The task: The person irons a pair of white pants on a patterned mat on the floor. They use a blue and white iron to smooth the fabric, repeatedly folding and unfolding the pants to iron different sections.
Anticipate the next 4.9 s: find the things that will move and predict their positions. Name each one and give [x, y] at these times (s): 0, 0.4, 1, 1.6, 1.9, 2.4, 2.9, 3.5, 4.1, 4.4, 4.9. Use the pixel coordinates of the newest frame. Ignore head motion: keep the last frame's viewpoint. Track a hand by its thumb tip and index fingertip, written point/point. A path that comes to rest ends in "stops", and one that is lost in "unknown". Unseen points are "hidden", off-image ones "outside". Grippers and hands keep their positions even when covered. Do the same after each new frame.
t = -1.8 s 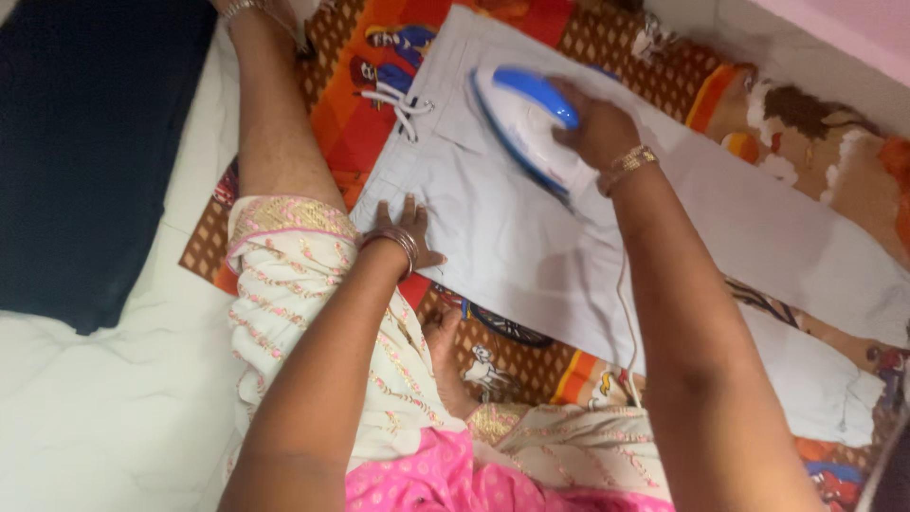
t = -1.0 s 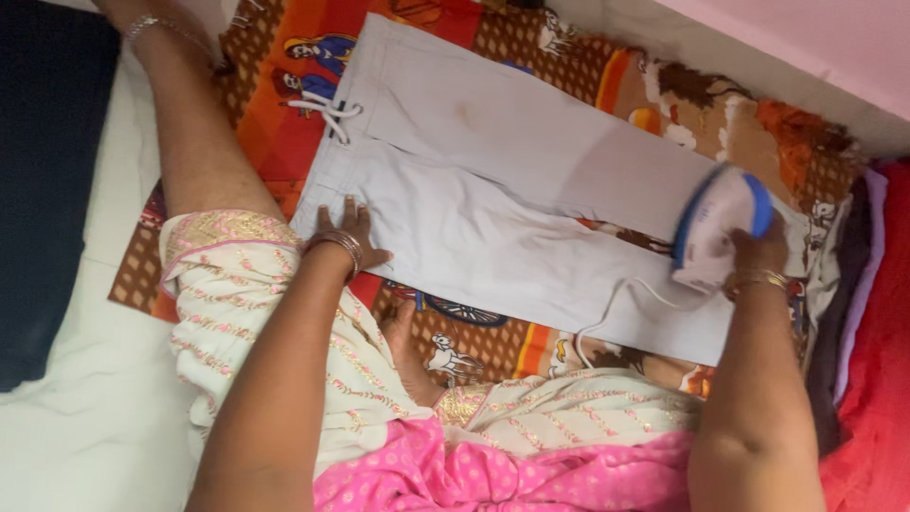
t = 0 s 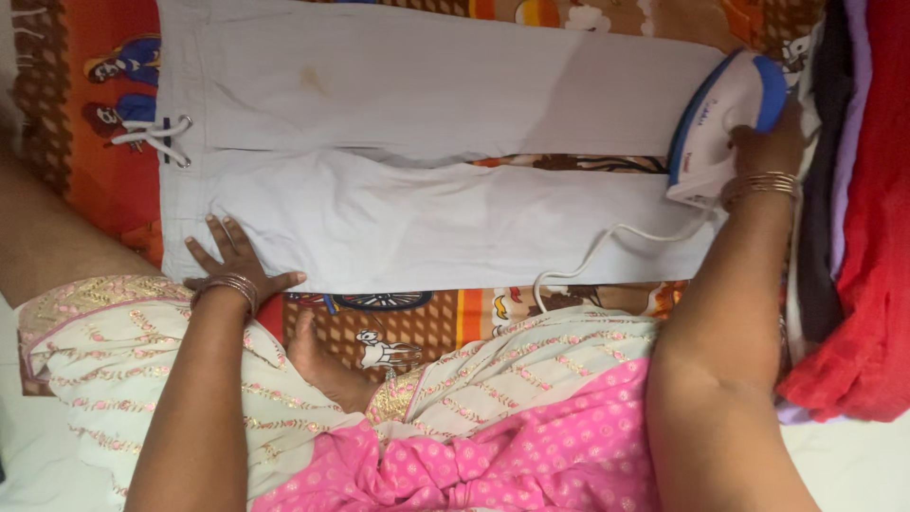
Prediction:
blue and white iron: [725, 125] [574, 175] [525, 253] [621, 270] [654, 248] [588, 264] [724, 250] [482, 251] [403, 262] [352, 239] [294, 250]
left hand: [306, 279]/[231, 219] [309, 283]/[234, 220] [328, 279]/[261, 224] [319, 272]/[257, 218] [315, 268]/[248, 215] [314, 268]/[246, 219] [315, 264]/[255, 226] [310, 263]/[253, 228] [308, 265]/[246, 227] stops
right hand: [734, 130]/[780, 89] [590, 186]/[626, 132] [546, 264]/[566, 216] [637, 284]/[661, 239] [665, 262]/[702, 221] [610, 281]/[627, 230] [724, 262]/[776, 236] [510, 263]/[500, 213] [439, 277]/[407, 230] [381, 254]/[351, 203] [312, 253]/[285, 203]

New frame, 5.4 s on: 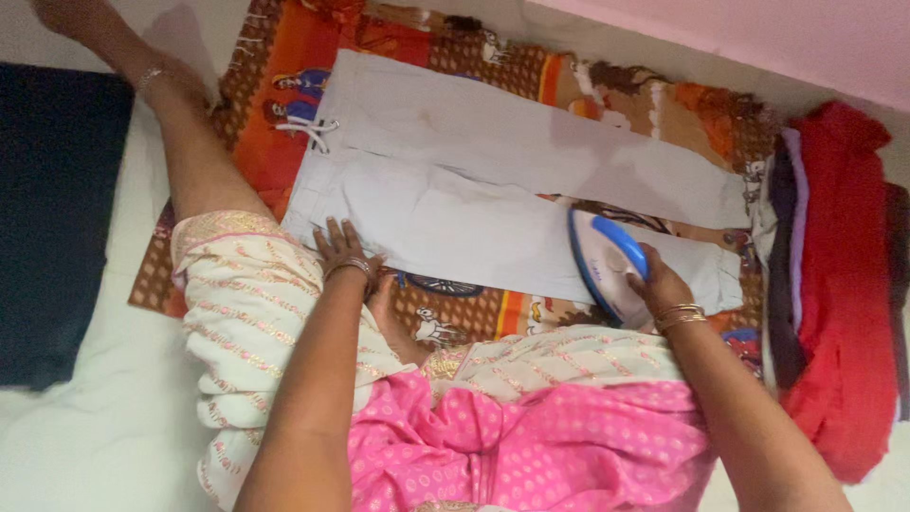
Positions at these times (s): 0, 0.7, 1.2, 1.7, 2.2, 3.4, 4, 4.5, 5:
blue and white iron: [609, 263] [624, 276] [607, 288] [712, 302] [757, 407] [766, 442] stops
white drawstring pants: [505, 188] [505, 188] [505, 188] [505, 188] [505, 188] [505, 188] [505, 188] [494, 184] [499, 239]
left hand: [384, 258]/[344, 221] [370, 254]/[333, 217] [370, 256]/[331, 218] [376, 257]/[339, 217] [378, 256]/[340, 218] [381, 254]/[344, 224] [519, 137]/[515, 107] [518, 123]/[514, 119] [495, 301]/[508, 290]
right hand: [629, 277]/[641, 246] [654, 294]/[675, 266] [647, 305]/[664, 273] [730, 327]/[769, 318] [738, 417]/[779, 413] [575, 230]/[597, 201] [528, 248]/[542, 220] [535, 243]/[545, 223] [682, 241]/[700, 241]

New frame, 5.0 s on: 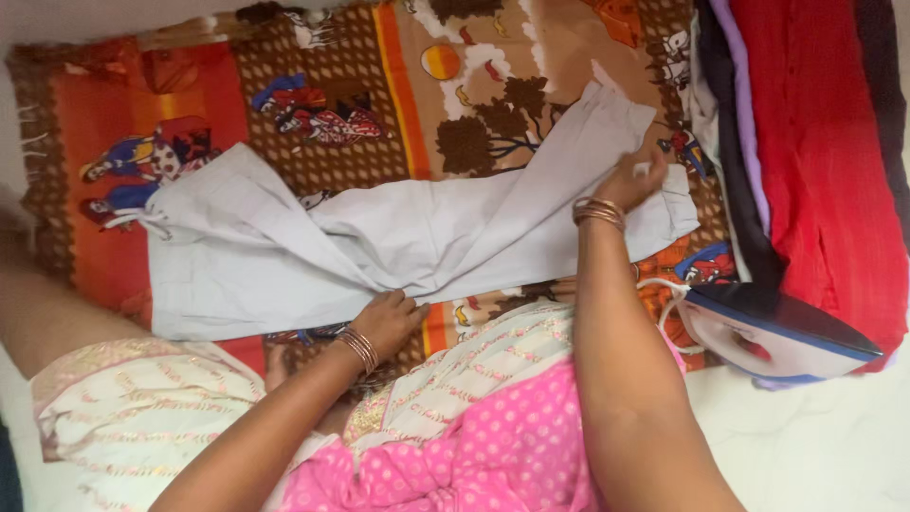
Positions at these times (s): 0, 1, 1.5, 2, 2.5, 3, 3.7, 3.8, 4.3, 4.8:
white drawstring pants: [405, 242] [400, 241] [388, 221] [393, 274] [392, 267] [398, 267] [361, 234] [356, 232] [351, 223] [362, 221]
left hand: [414, 322]/[427, 302] [293, 184]/[270, 179] [107, 207]/[115, 202] [190, 320]/[171, 350] [218, 329]/[175, 344] [170, 320]/[190, 299] [123, 277]/[125, 286] [140, 281]/[143, 292] [156, 280]/[94, 312] [360, 289]/[325, 244]
right hand: [628, 157]/[651, 149] [546, 133]/[580, 112] [702, 117]/[683, 109] [678, 232]/[681, 241] [680, 227]/[691, 241] [668, 212]/[678, 224] [650, 180]/[653, 196] [634, 189]/[652, 205] [642, 187]/[667, 170] [639, 166]/[680, 153]

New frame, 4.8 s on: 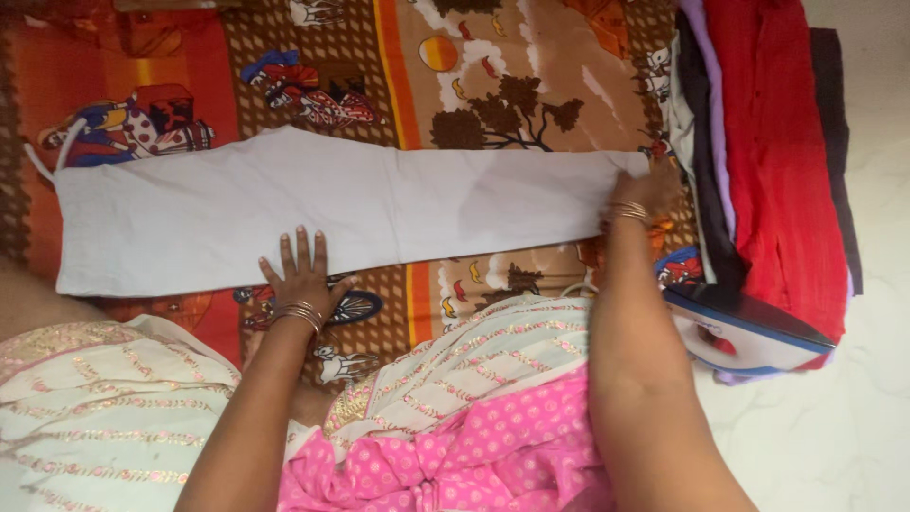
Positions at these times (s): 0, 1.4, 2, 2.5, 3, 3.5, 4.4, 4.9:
blue and white iron: [742, 329] [739, 302] [656, 175] [669, 170] [576, 170] [552, 175] [594, 159] [452, 211]
left hand: [357, 280]/[320, 234] [391, 291]/[348, 240] [387, 311]/[342, 254] [384, 304]/[336, 250] [382, 306]/[334, 253] [388, 308]/[340, 252] [382, 304]/[333, 250] [385, 301]/[337, 247]
right hand: [627, 164]/[664, 153] [734, 337]/[780, 329] [665, 182]/[699, 166] [677, 183]/[729, 148] [591, 188]/[616, 138] [571, 200]/[590, 150] [601, 175]/[636, 128] [480, 232]/[464, 187]

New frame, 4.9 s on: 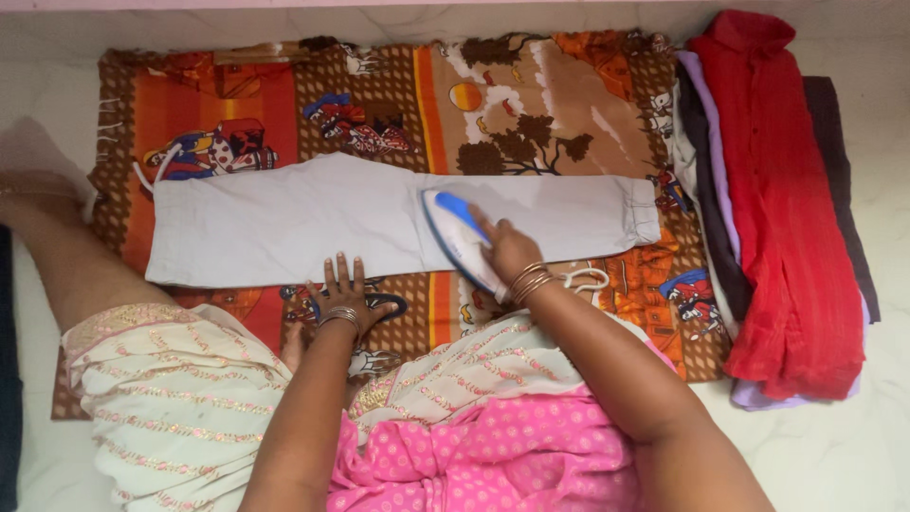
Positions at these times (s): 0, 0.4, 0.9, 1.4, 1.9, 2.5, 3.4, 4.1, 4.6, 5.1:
blue and white iron: [464, 239] [567, 205] [437, 244] [439, 254] [476, 245] [578, 215] [497, 230] [413, 271] [391, 263] [354, 247]
left hand: [398, 308]/[359, 257] [396, 306]/[358, 256] [394, 306]/[358, 257] [395, 305]/[360, 255] [396, 308]/[360, 256] [396, 306]/[360, 256] [397, 308]/[361, 257] [377, 318]/[352, 264] [282, 306]/[237, 260] [284, 273]/[239, 252]
right hand: [488, 247]/[475, 206] [574, 211]/[598, 171] [469, 249]/[446, 211] [465, 258]/[442, 221] [503, 250]/[484, 212] [586, 220]/[611, 181] [518, 237]/[515, 199] [449, 269]/[417, 240] [427, 261]/[393, 234] [388, 245]/[355, 217]

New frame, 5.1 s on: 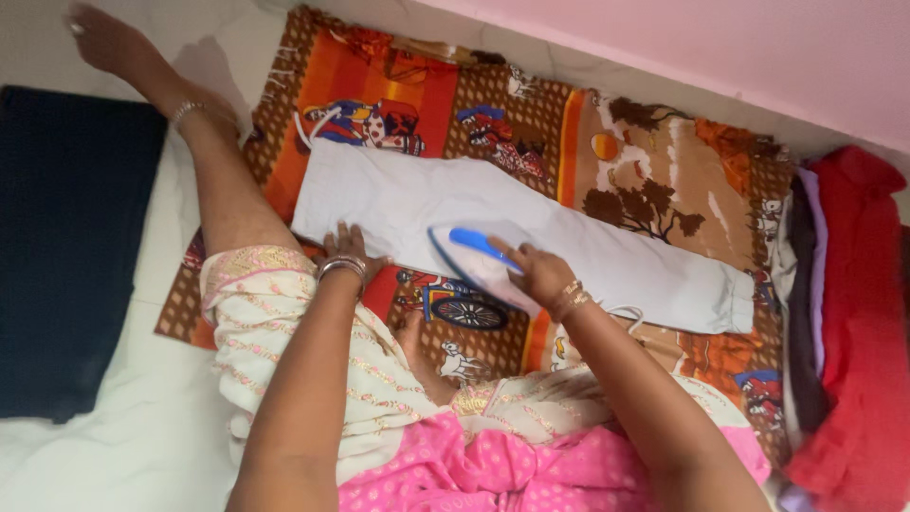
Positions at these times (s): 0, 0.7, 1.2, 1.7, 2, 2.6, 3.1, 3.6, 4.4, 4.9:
blue and white iron: [481, 265] [431, 218] [401, 194] [387, 194] [441, 203] [492, 228] [542, 261] [599, 279] [652, 304] [668, 287]
left hand: [392, 261]/[355, 225] [383, 257]/[351, 219] [382, 254]/[336, 219] [384, 256]/[330, 223] [386, 257]/[348, 211] [389, 258]/[352, 214] [392, 263]/[356, 221] [386, 269]/[352, 224] [381, 266]/[347, 225] [491, 258]/[468, 215]
right hand: [512, 274]/[494, 238] [455, 230]/[440, 187] [427, 206]/[406, 163] [411, 207]/[392, 162] [459, 217]/[453, 173] [508, 243]/[509, 199] [564, 275]/[565, 232] [616, 295]/[626, 254] [668, 312]/[689, 271] [678, 306]/[708, 272]

